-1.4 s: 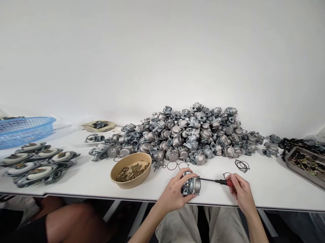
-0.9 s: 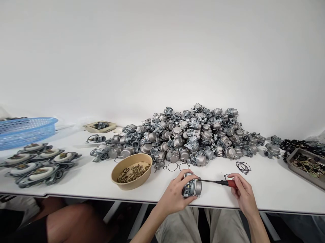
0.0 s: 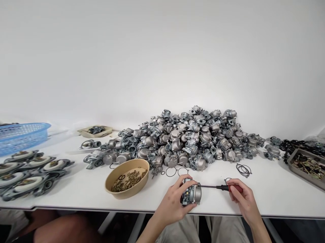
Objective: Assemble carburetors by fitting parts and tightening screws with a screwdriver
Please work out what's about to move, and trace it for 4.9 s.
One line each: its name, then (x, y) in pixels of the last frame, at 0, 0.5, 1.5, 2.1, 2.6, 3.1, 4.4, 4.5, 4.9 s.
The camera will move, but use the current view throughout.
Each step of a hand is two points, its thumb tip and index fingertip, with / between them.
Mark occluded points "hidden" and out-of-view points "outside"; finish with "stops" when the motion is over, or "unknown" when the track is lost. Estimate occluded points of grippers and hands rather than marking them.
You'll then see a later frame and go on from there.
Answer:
right hand: (231, 184)/(226, 185) (232, 184)/(227, 184) (232, 184)/(228, 182) (232, 183)/(228, 184) (232, 185)/(229, 178) stops

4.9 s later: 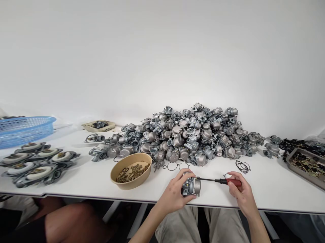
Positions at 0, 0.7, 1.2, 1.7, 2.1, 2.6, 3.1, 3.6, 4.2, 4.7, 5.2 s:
right hand: (229, 180)/(228, 175) (229, 182)/(228, 176) (229, 179)/(227, 175) (229, 181)/(229, 174) (229, 180)/(229, 175) (230, 180)/(228, 176) (230, 182)/(229, 178) (231, 182)/(230, 177) (234, 183)/(231, 177) stops

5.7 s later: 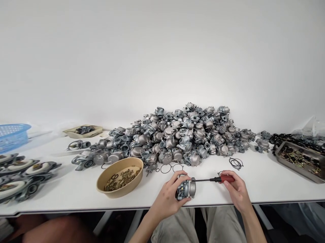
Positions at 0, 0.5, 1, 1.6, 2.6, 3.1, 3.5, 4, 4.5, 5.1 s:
right hand: (226, 179)/(223, 174) (223, 177)/(221, 175) (223, 179)/(221, 174) (222, 179)/(222, 173) (222, 182)/(226, 181) (221, 183)/(222, 182) (220, 180)/(221, 178) (223, 179)/(221, 179) (222, 182)/(222, 181) (222, 179)/(221, 182)

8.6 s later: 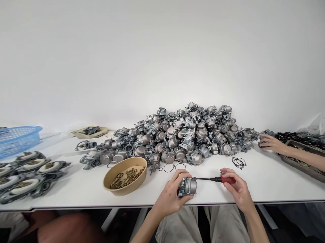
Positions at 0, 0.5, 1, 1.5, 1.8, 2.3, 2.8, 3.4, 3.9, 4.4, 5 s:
right hand: (226, 181)/(222, 178) (225, 176)/(221, 176) (225, 176)/(220, 176) (225, 178)/(222, 178) (225, 176)/(223, 180) (225, 180)/(223, 178) (225, 182)/(222, 177) (226, 174)/(221, 176) (225, 175)/(223, 174) (224, 175)/(222, 177) (224, 179)/(223, 174)

